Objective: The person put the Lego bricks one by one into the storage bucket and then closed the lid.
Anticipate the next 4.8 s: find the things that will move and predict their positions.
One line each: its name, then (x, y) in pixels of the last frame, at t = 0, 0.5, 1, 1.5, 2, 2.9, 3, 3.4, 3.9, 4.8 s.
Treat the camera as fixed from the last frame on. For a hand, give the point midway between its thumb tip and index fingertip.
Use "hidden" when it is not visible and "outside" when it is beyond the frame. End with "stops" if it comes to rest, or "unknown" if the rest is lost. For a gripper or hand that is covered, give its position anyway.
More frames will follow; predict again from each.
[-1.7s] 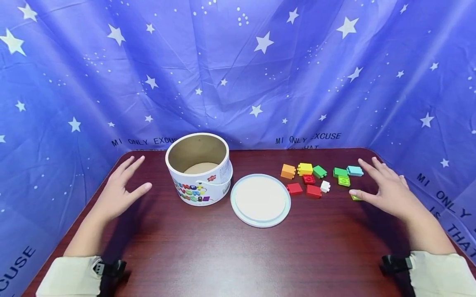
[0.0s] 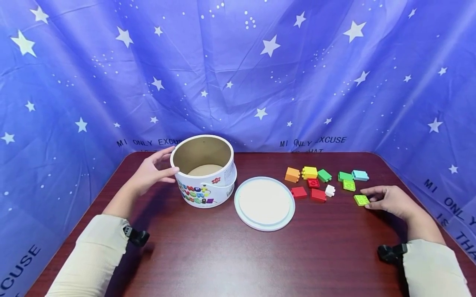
lime green Lego brick: (361, 200) (355, 196) (344, 190) (328, 180) (307, 172) (277, 159) (274, 157) (260, 154) (242, 151) (223, 148)
right hand: (369, 201) (362, 198) (352, 191) (335, 182) (314, 173) (283, 161) (280, 160) (264, 155) (246, 152) (228, 145)

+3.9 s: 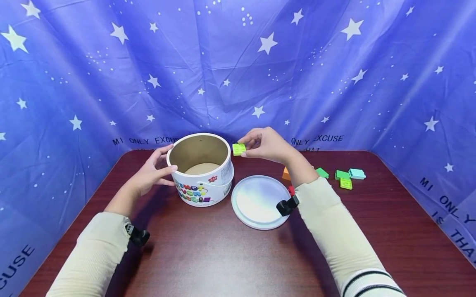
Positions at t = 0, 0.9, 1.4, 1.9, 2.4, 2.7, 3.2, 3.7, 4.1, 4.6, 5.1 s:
lime green Lego brick: (239, 149) (220, 147) (193, 173) stops
right hand: (243, 150) (225, 144) (229, 145) (234, 150) (243, 160) (248, 164) (261, 169) (281, 172) (297, 174) (316, 173) (332, 174)

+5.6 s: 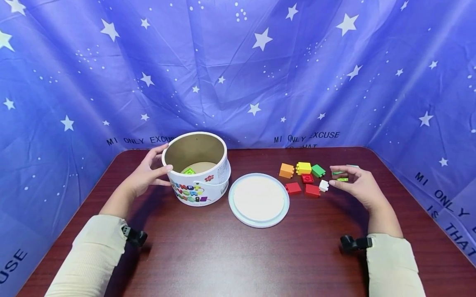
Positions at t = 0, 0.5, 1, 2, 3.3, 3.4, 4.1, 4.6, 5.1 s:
white Lego brick: (324, 186) (324, 186) (325, 186) (321, 178) (292, 166) (288, 165) (267, 157) (249, 153) (231, 151)
right hand: (334, 176) (333, 184) (328, 186) (325, 177) (294, 167) (292, 166) (270, 159) (251, 155) (234, 150)

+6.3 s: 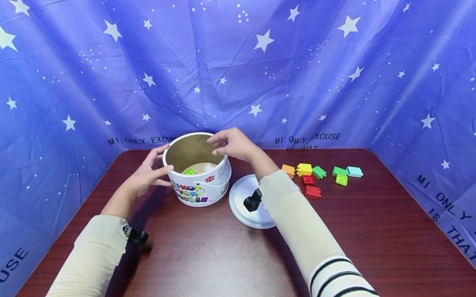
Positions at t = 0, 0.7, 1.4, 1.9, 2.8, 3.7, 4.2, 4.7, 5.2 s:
right hand: (213, 148) (220, 147) (233, 154) (245, 162) (273, 169) (301, 171) (312, 173) (318, 182) (318, 189)

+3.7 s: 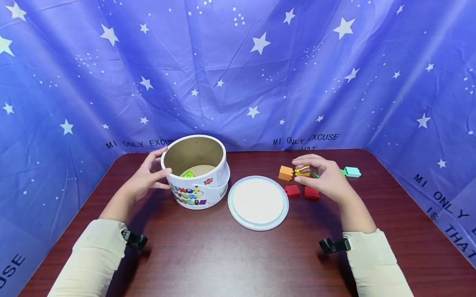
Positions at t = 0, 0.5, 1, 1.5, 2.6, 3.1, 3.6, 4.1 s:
red Lego brick: (312, 193) (312, 193) (312, 193) (312, 192) (307, 188) (300, 183) (288, 175) (276, 166)
right hand: (299, 172) (310, 174) (316, 182) (317, 190) (312, 190) (305, 186) (292, 177) (280, 169)

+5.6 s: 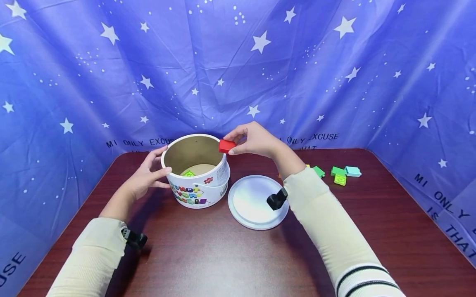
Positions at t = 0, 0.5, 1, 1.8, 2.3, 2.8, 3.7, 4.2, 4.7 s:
red Lego brick: (227, 147) (213, 150) hidden hidden hidden hidden hidden hidden hidden
right hand: (230, 147) (218, 149) (221, 148) (239, 157) (255, 163) (270, 166) (295, 172) (297, 180) (298, 187)

